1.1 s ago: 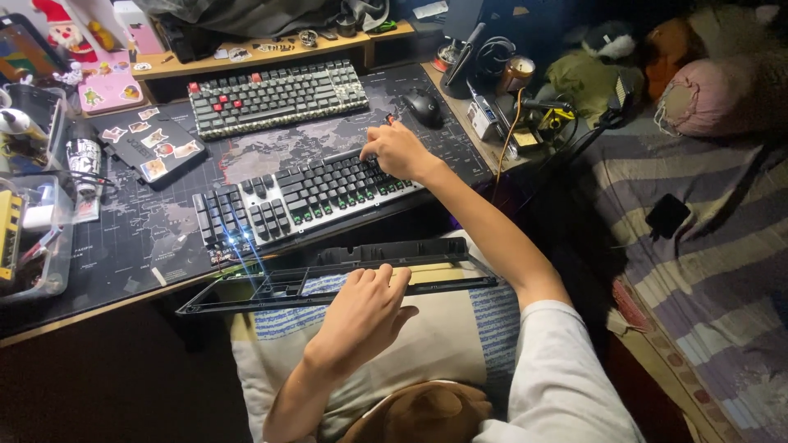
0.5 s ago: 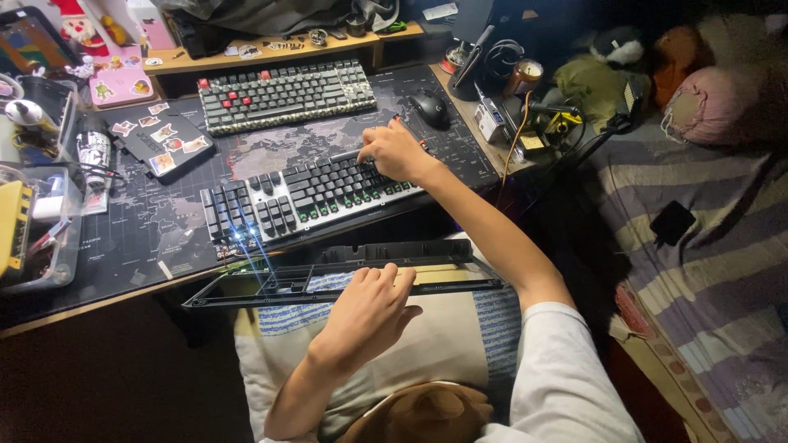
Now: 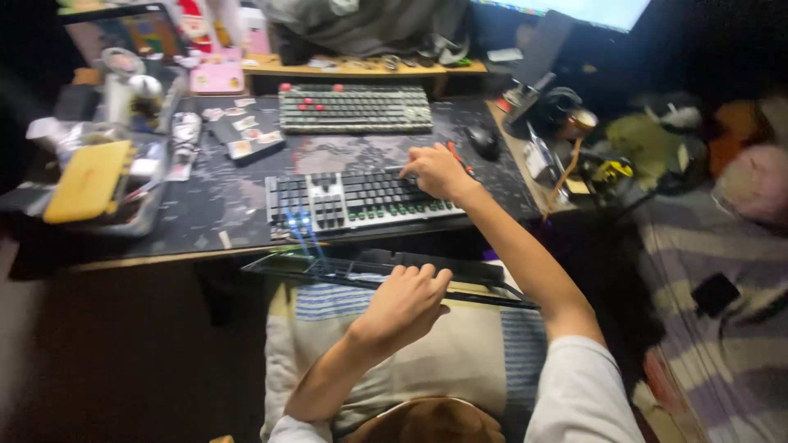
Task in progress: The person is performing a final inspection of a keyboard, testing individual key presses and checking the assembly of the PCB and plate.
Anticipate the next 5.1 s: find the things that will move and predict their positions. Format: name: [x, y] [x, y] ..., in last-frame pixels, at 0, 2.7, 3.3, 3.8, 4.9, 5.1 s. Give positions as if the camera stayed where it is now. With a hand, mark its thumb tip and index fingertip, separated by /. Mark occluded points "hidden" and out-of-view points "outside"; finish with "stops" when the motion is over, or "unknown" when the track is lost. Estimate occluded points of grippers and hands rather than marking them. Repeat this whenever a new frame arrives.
black plastic keyboard frame: [394, 278] [294, 305] [351, 270] stops
left hand: [444, 314]/[440, 286] [329, 322]/[326, 270] [418, 307]/[407, 282] [412, 306]/[408, 275] [412, 308]/[405, 281] [414, 309]/[405, 286]

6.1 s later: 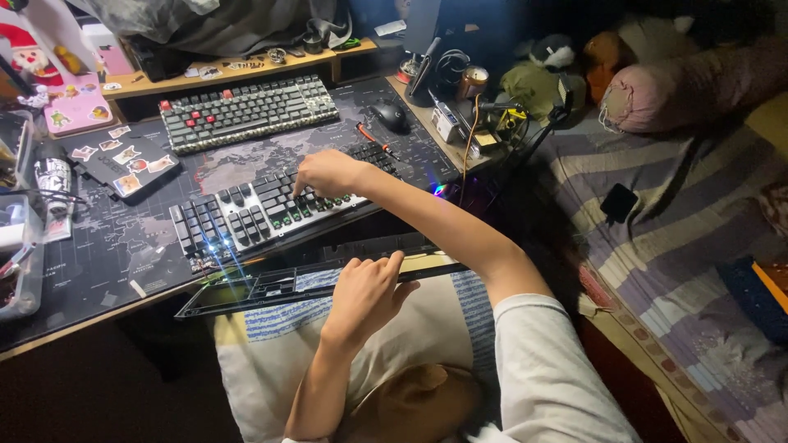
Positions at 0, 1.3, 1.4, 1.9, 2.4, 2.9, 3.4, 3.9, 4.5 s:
right hand: [314, 180]/[295, 195] [335, 168]/[323, 180] [337, 167]/[325, 180] [348, 164]/[335, 178] [358, 162]/[345, 174] [366, 158]/[354, 168] [381, 154]/[369, 164] [393, 151]/[379, 163] [388, 146]/[374, 155]

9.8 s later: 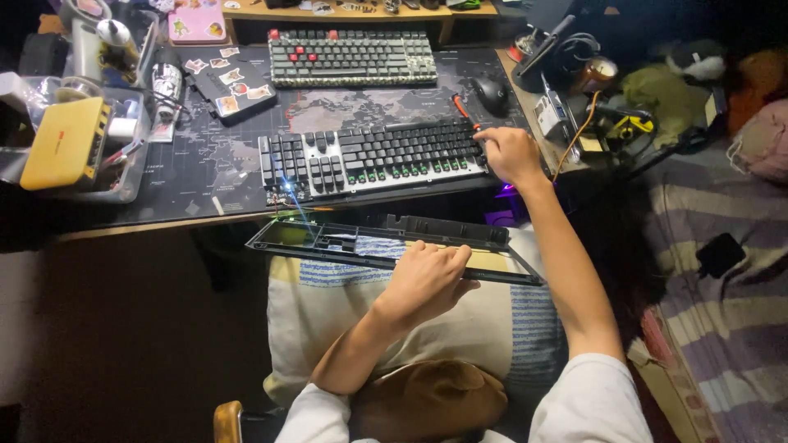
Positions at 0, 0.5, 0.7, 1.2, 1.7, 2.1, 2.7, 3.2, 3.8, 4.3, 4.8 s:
right hand: [489, 141]/[474, 140] [490, 145]/[473, 142] [491, 144]/[473, 143] [492, 146]/[475, 141] [492, 144]/[474, 142] [491, 140]/[473, 143] [487, 139]/[467, 139] [487, 140]/[468, 140] [483, 137]/[465, 137] [485, 136]/[468, 137] [496, 122]/[475, 124]

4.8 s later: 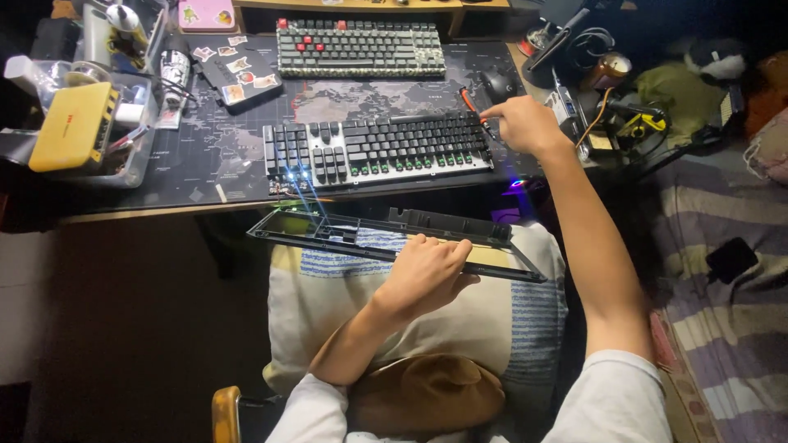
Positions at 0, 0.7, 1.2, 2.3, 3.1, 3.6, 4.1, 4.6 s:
right hand: [504, 117]/[483, 119] [491, 129]/[474, 131] [502, 131]/[482, 134] [484, 143]/[465, 145] [450, 147]/[430, 150] [431, 149]/[408, 153] [414, 151]/[389, 152] [392, 151]/[366, 155]

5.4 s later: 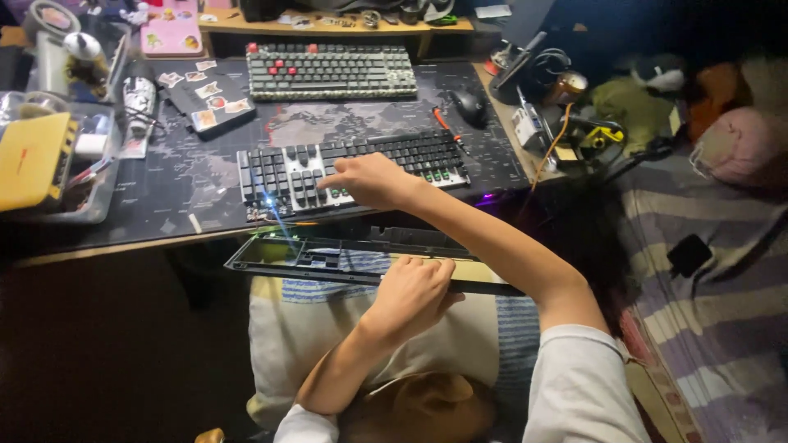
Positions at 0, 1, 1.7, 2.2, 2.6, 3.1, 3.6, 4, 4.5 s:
right hand: [349, 180]/[325, 191] [340, 187]/[316, 192] [338, 185]/[318, 199] [338, 182]/[321, 198] [340, 179]/[316, 186] [341, 183]/[311, 185] [336, 195]/[297, 196] [308, 187]/[272, 186] [289, 189]/[267, 194]

